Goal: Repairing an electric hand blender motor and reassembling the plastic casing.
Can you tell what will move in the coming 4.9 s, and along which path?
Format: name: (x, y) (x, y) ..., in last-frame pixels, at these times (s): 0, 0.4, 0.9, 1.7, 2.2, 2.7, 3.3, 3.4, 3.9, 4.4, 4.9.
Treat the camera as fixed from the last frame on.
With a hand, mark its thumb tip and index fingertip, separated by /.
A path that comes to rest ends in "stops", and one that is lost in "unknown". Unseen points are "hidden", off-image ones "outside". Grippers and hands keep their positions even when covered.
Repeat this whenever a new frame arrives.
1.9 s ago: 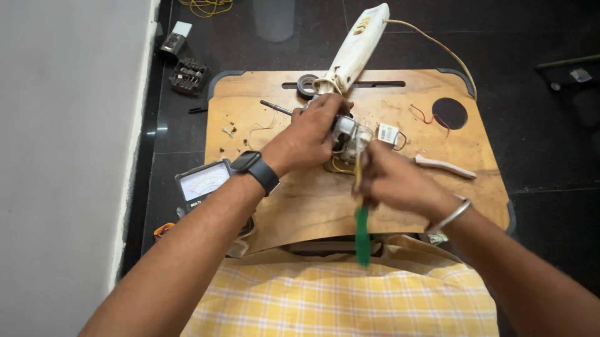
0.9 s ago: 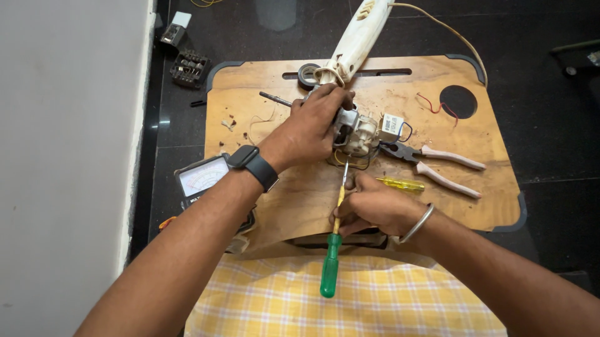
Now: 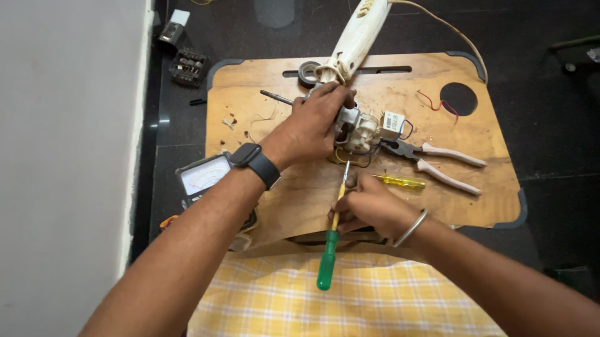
green-handled screwdriver: (335, 225) (331, 221) (341, 224) (375, 234) (345, 231) (349, 229) (349, 229) (347, 229) (342, 224) stops
left hand: (333, 127)/(351, 97) (331, 130)/(350, 93) (332, 131)/(352, 94) (331, 131)/(351, 95) (330, 129)/(350, 97) (329, 131)/(350, 100) (329, 134)/(352, 99) (331, 132)/(352, 99) (336, 139)/(357, 102) stops
right hand: (338, 205)/(342, 194) (335, 191)/(337, 189) (336, 193)/(342, 188) (418, 173)/(367, 197) (340, 250)/(336, 263) (347, 243)/(340, 258) (336, 244)/(335, 259) (333, 241)/(336, 255) (351, 234)/(327, 240) (357, 237)/(336, 244) (354, 234)/(329, 242)

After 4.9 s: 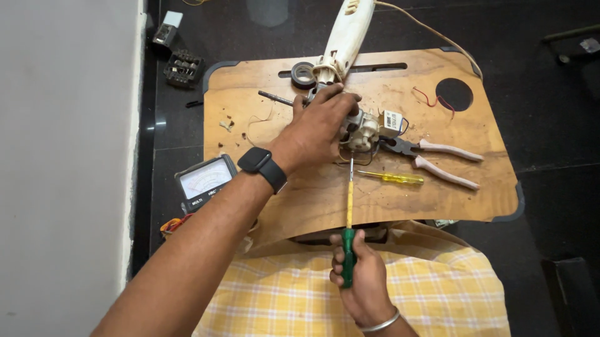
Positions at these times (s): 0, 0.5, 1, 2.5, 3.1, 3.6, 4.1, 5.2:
green-handled screwdriver: (349, 221) (349, 220) (347, 221) (349, 220) (351, 219) (363, 217) (361, 219) (357, 216)
right hand: (358, 230)/(334, 239) (361, 228)/(334, 238) (359, 229)/(333, 237) (353, 229)/(343, 239) (361, 226)/(342, 238) (370, 227)/(352, 238) (368, 227)/(352, 239) (369, 222)/(349, 233)

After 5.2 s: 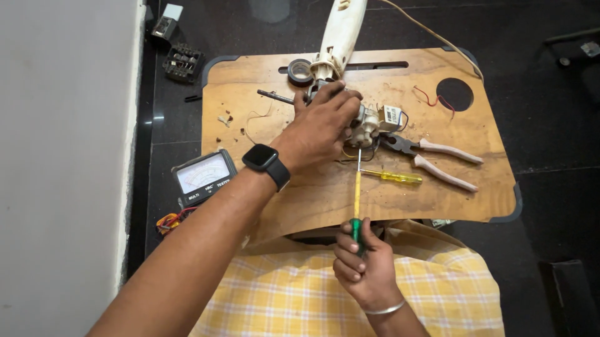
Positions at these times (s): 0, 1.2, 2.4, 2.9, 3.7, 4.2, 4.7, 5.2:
white appliance body with exposed motor and cord: (328, 63) (325, 61) (328, 50) (330, 56) (328, 60) (333, 49) (330, 53) (338, 47)
green-handled screwdriver: (356, 214) (362, 209) (445, 101) hidden hidden hidden (509, 126) (509, 126)
left hand: (343, 133)/(358, 106) (340, 130)/(355, 101) (343, 130)/(365, 91) (344, 133)/(366, 92) (342, 133)/(363, 93) (349, 130)/(347, 59) (311, 138)/(297, 94) (317, 135)/(302, 93)
right hand: (368, 220)/(348, 231) (375, 211)/(354, 216) (440, 105)/(444, 97) (396, 115)/(396, 93) (388, 119)/(389, 97) (390, 110)/(385, 83) (366, 122)/(352, 91) (356, 140)/(361, 83)

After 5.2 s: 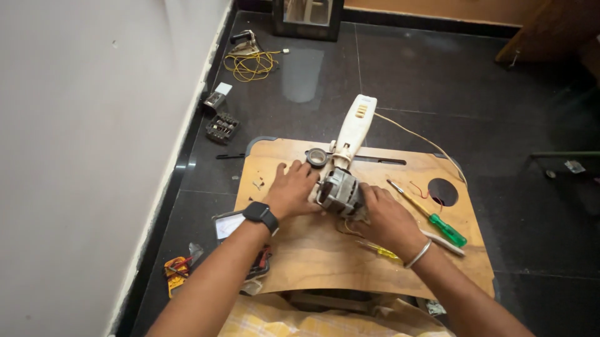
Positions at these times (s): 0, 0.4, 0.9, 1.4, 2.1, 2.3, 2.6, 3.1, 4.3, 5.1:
white appliance body with exposed motor and cord: (345, 153) (345, 154) (352, 156) (381, 146) (402, 143) (405, 135) (392, 127) (360, 134) (374, 194) (406, 203)
left hand: (321, 214)/(314, 179) (323, 215)/(317, 178) (329, 208)/(339, 186) (352, 175)/(330, 142) (409, 138)/(406, 148) (412, 140)/(404, 132) (394, 156)/(409, 126) (384, 136)/(370, 128) (401, 194)/(391, 143) (470, 162)/(468, 88)
right hand: (350, 225)/(359, 181) (351, 227)/(366, 175) (343, 223)/(366, 170) (364, 219)/(392, 169) (374, 243)/(410, 186) (383, 248)/(398, 187) (368, 243)/(402, 203) (362, 226)/(373, 191) (437, 169)/(437, 150) (460, 140)/(481, 92)

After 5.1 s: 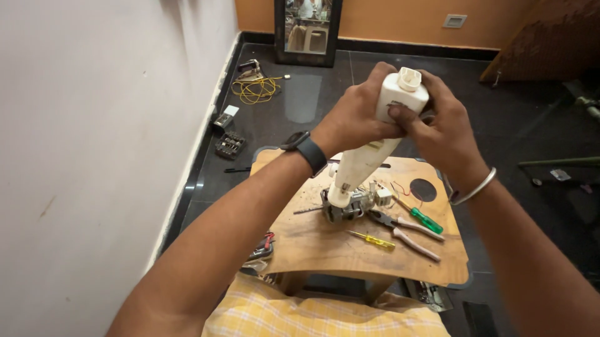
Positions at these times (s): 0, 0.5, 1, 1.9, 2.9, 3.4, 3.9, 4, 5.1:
white appliance body with exposed motor and cord: (361, 164) (357, 160) (358, 162) (355, 154) (358, 155) (351, 155) (347, 162) (351, 163) (358, 151)
black plastic ring: hidden hidden hidden (393, 180) outside outside outside (591, 44) (590, 46)
left hand: (403, 129)/(396, 74) (405, 131)/(392, 82) (410, 142)/(404, 87) (402, 128)/(393, 79) (409, 118)/(389, 61) (396, 114)/(377, 60) (423, 125)/(393, 49) (424, 131)/(397, 56) (401, 113)/(376, 50)
right hand: (391, 111)/(405, 77) (310, 225)/(302, 214) (273, 176)/(278, 162) (364, 180)/(372, 170) (567, 110)/(582, 93) outside (597, 59)/(588, 63) (559, 48)/(567, 48) (550, 43)/(563, 18)

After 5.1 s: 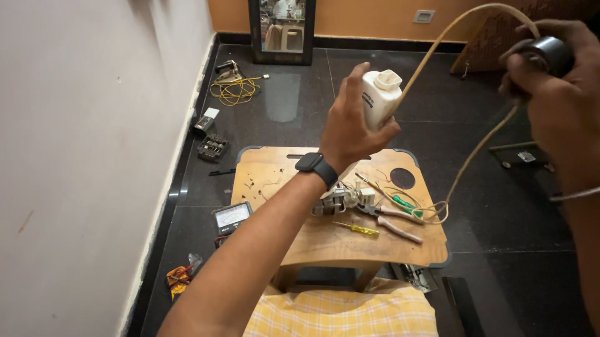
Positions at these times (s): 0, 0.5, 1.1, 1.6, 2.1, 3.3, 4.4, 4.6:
white appliance body with exposed motor and cord: (354, 154) (360, 159) (353, 152) (355, 150) (353, 140) (364, 146) stops
black plastic ring: (547, 57) (458, 55) (421, 85) (424, 101) (399, 155) (521, 123) (433, 98) (422, 113)
left hand: (391, 119)/(367, 63) (396, 124)/(368, 75) (398, 133)/(360, 73) (400, 135)/(370, 91) (398, 119)/(355, 77) (388, 142)/(369, 86) (388, 129)/(394, 120) (396, 139)/(401, 123)
right hand: (515, 57)/(524, 36) (436, 57)/(444, 27) (421, 100)/(409, 81) (418, 117)/(411, 98) (393, 163)/(389, 127) (507, 137)/(495, 128) (431, 89)/(438, 71) (441, 102)/(426, 92)

